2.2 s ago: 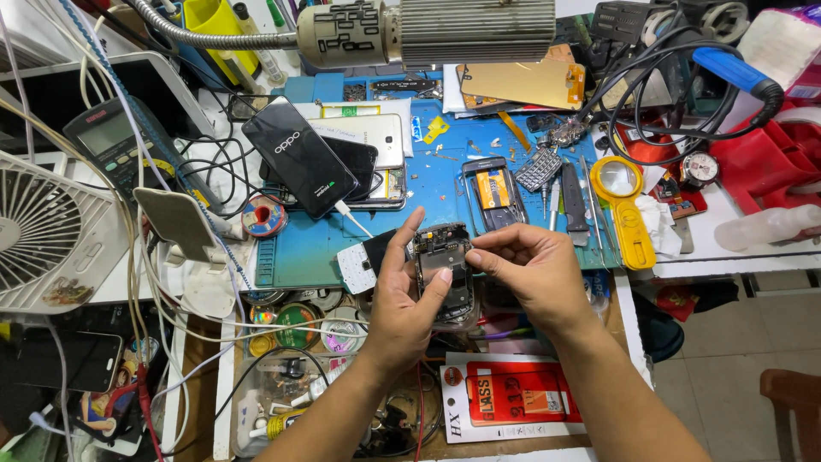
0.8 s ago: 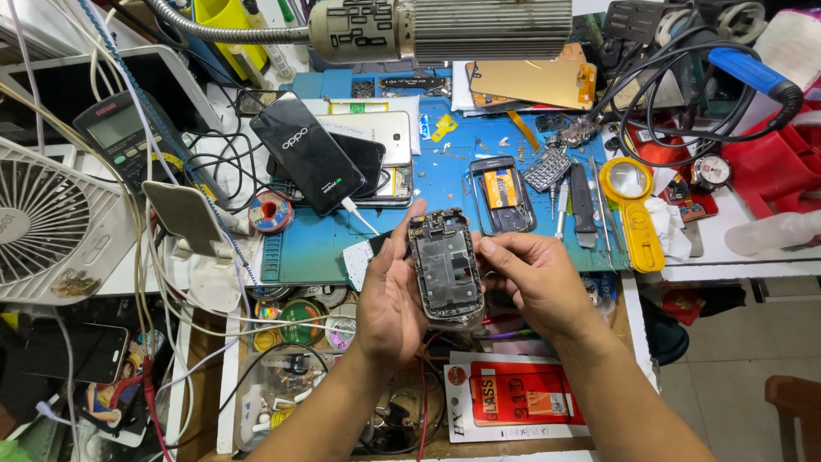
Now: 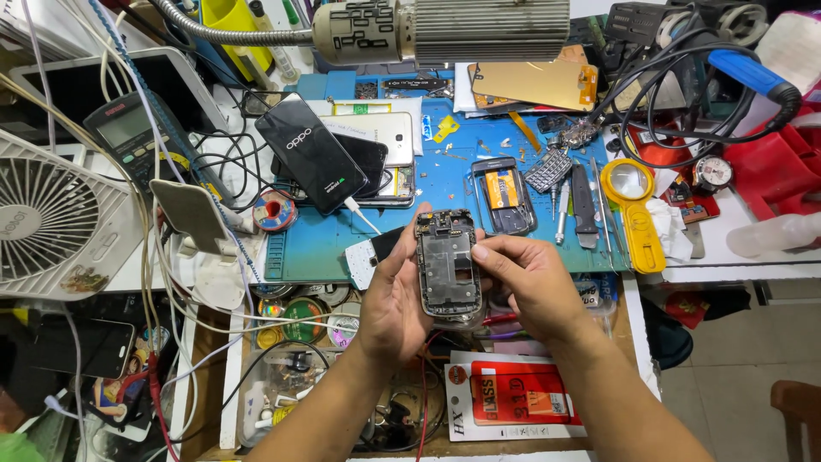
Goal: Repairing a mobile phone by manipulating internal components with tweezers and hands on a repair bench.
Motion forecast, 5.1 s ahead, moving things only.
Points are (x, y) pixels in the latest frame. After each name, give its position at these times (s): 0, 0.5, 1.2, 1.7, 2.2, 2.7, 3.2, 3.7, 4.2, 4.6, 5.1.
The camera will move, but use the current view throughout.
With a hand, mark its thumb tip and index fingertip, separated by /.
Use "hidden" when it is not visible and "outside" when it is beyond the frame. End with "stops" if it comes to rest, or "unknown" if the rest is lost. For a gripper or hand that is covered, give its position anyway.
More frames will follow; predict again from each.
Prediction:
black phone midframe with metal plate: (448, 263) (492, 225) (438, 264) (310, 235) (314, 222) (439, 226) (421, 224) (409, 222) (406, 218) (404, 218) (440, 235)
phone circuit board with screen and white keypad: (373, 257) (373, 257) (373, 257) (389, 263) (417, 258) (475, 253) (453, 237) (447, 236) (449, 231) (444, 229) (472, 265)
left hand: (400, 248)/(429, 207) (396, 234)/(353, 174) (432, 268)/(434, 243) (290, 247)/(286, 216) (307, 231)/(253, 166) (432, 236)/(447, 252) (419, 235)/(440, 246) (409, 236)/(433, 252) (414, 235)/(431, 260) (409, 231)/(429, 256) (437, 248)/(457, 260)
right hand: (475, 250)/(463, 254) (524, 218)/(507, 220) (475, 243)/(460, 254) (422, 285)/(389, 239) (451, 270)/(431, 217) (501, 263)/(494, 214) (464, 299)/(449, 197) (479, 270)/(484, 165) (475, 238)/(471, 254) (489, 226)/(490, 216) (490, 282)/(473, 246)

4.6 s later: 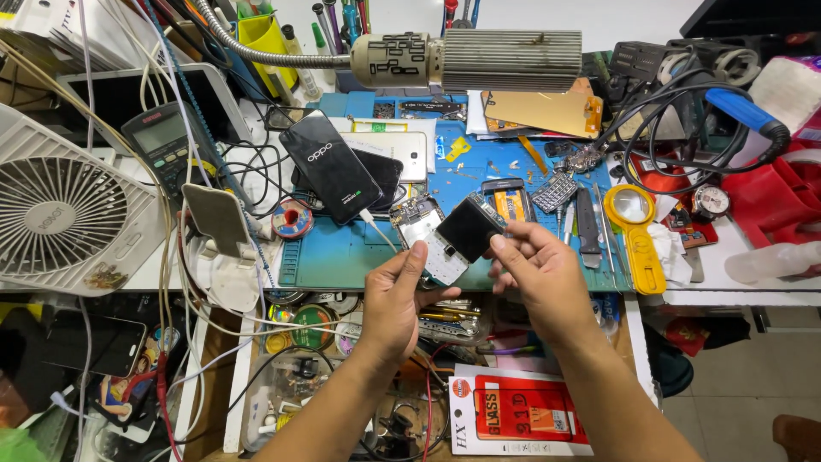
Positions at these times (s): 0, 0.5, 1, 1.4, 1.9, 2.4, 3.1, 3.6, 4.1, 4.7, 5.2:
black phone midframe with metal plate: (419, 230) (451, 248) (455, 250) (456, 252) (462, 259) (457, 280) hidden hidden hidden hidden (494, 307)
phone circuit board with screen and white keypad: (458, 241) (484, 275) (490, 273) (491, 271) (494, 285) (477, 302) (473, 309) (478, 307) (484, 307) (489, 304) (495, 307)
left hand: (424, 243)/(441, 266) (448, 260)/(467, 272) (452, 264)/(470, 269) (455, 267)/(471, 273) (436, 255)/(467, 272) (425, 254)/(469, 245) (423, 263)/(482, 276) (446, 267)/(496, 273) (475, 289)/(490, 269) (475, 292)/(486, 272) (475, 294)/(489, 278)
right hand: (498, 242)/(498, 232) (499, 294)/(484, 258) (505, 292)/(495, 245) (515, 289)/(494, 251) (514, 300)/(488, 276) (500, 324)/(473, 300) (503, 321)/(470, 304) (497, 328)/(467, 305) (500, 335)/(500, 241) (495, 339)/(512, 236) (531, 281)/(515, 250)

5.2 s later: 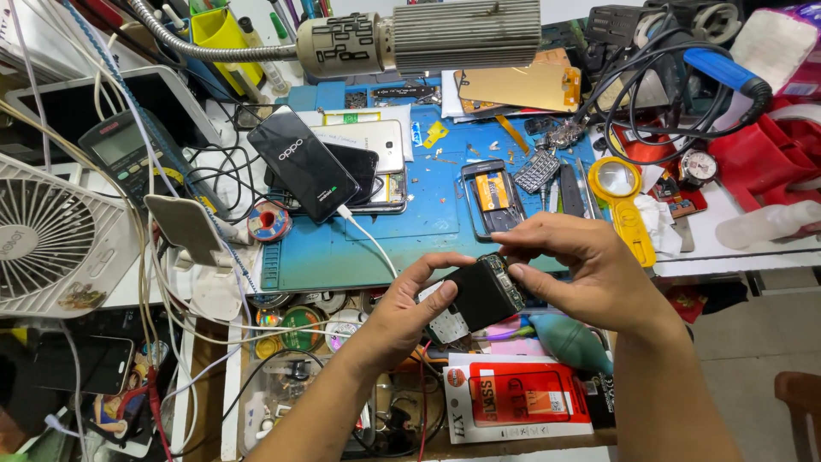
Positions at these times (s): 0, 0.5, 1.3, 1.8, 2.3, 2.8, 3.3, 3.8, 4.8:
black phone midframe with metal plate: (477, 296) (479, 302) (479, 298) (474, 294) (474, 295) (480, 308) (486, 313) (482, 311) (460, 295)
phone circuit board with screen and white keypad: (475, 298) (477, 303) (476, 299) (473, 295) (473, 296) (480, 310) (486, 317) (482, 314) (460, 297)
left hand: (456, 285)/(471, 266) (460, 290)/(475, 270) (457, 281)/(467, 240) (454, 276)/(470, 254) (461, 292)/(466, 257) (484, 312)/(480, 250) (488, 313)/(487, 252) (481, 308)/(483, 266) (465, 289)/(454, 236)
right hand: (511, 267)/(492, 237) (506, 275)/(501, 263) (513, 262)/(501, 253) (507, 257)/(495, 248) (510, 257)/(497, 239) (504, 276)/(494, 273) (497, 284)/(488, 277) (498, 270)/(489, 270) (496, 264)/(493, 269)

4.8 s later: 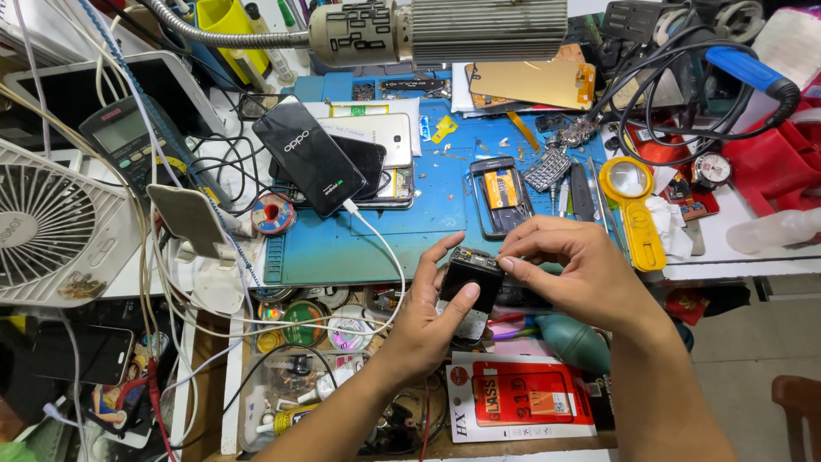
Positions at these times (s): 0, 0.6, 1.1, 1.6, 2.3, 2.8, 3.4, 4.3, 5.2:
black phone midframe with metal plate: (468, 294) (496, 319) (496, 323) (491, 313) (481, 292) (460, 269) (426, 262) (426, 260) (478, 297)
phone circuit board with screen and white keypad: (468, 295) (495, 322) (496, 325) (490, 315) (479, 293) (460, 269) (426, 262) (426, 262) (478, 299)
left hand: (473, 288)/(463, 234) (495, 319)/(493, 280) (498, 323)/(498, 282) (496, 314)/(495, 266) (480, 286)/(474, 247) (450, 257)/(446, 217) (452, 269)/(408, 226) (413, 237)/(412, 226) (487, 284)/(489, 238)
right hand: (506, 263)/(502, 268) (511, 286)/(492, 270) (508, 290)/(497, 282) (504, 277)/(494, 272) (514, 255)/(503, 249) (507, 228)/(495, 215) (452, 290)/(446, 282) (448, 291)/(451, 298) (497, 259)/(487, 260)

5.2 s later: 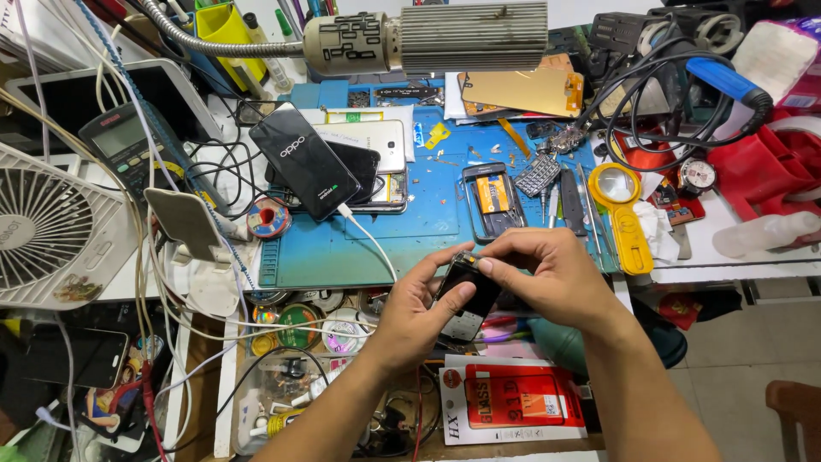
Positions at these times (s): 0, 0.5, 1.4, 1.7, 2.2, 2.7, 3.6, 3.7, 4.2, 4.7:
black phone midframe with metal plate: (466, 299) (488, 269) (464, 285) (464, 293) (458, 285) (435, 272) hidden hidden hidden hidden
phone circuit board with screen and white keypad: (466, 300) (488, 269) (467, 285) (464, 295) (458, 286) (435, 273) (430, 243) (432, 244) (423, 239) (421, 236)
left hand: (474, 285)/(476, 241) (466, 289)/(470, 260) (465, 290)/(460, 253) (464, 285)/(465, 258) (455, 269)/(455, 251) (429, 261)/(428, 242) (436, 264)/(408, 219) (442, 270)/(410, 219) (436, 270)/(402, 219) (435, 266)/(399, 215)
right hand: (484, 261)/(474, 262) (517, 235)/(510, 226) (493, 251)/(482, 249) (482, 257)/(474, 254) (495, 246)/(485, 249) (556, 190)/(541, 220) (508, 218)/(509, 220) (508, 217)/(507, 219) (582, 185)/(583, 182) (517, 215)/(518, 213)

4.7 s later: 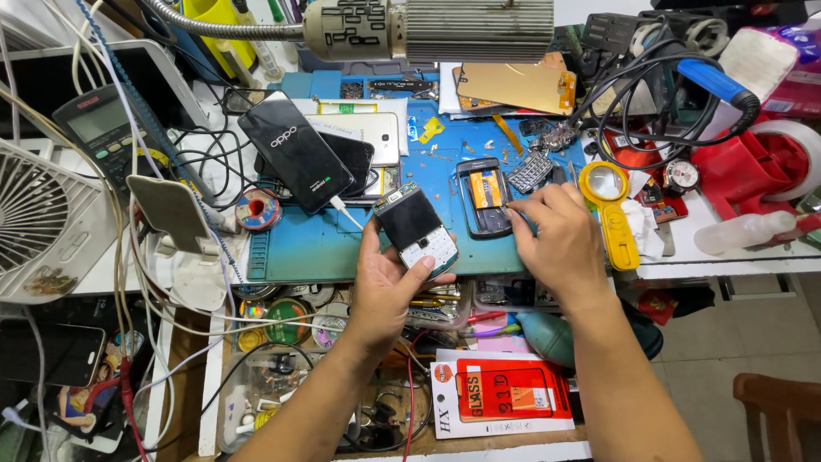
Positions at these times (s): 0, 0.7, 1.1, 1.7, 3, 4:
phone circuit board with screen and white keypad: (416, 231) (434, 247) (438, 250) (429, 240) (431, 212) (433, 215)
small silver screwdriver: (548, 203) (548, 203) (548, 203) (548, 203) (558, 210) (493, 236)
left hand: (430, 260)/(394, 209) (445, 269)/(416, 217) (447, 273)/(391, 208) (450, 254)/(457, 243) (438, 222)/(445, 229) (430, 216)/(441, 230)
right hand: (510, 211)/(511, 209) (499, 210)/(500, 211) (498, 213)/(499, 218) (465, 243)/(453, 247) (570, 233)/(564, 223) (500, 240)/(527, 251)

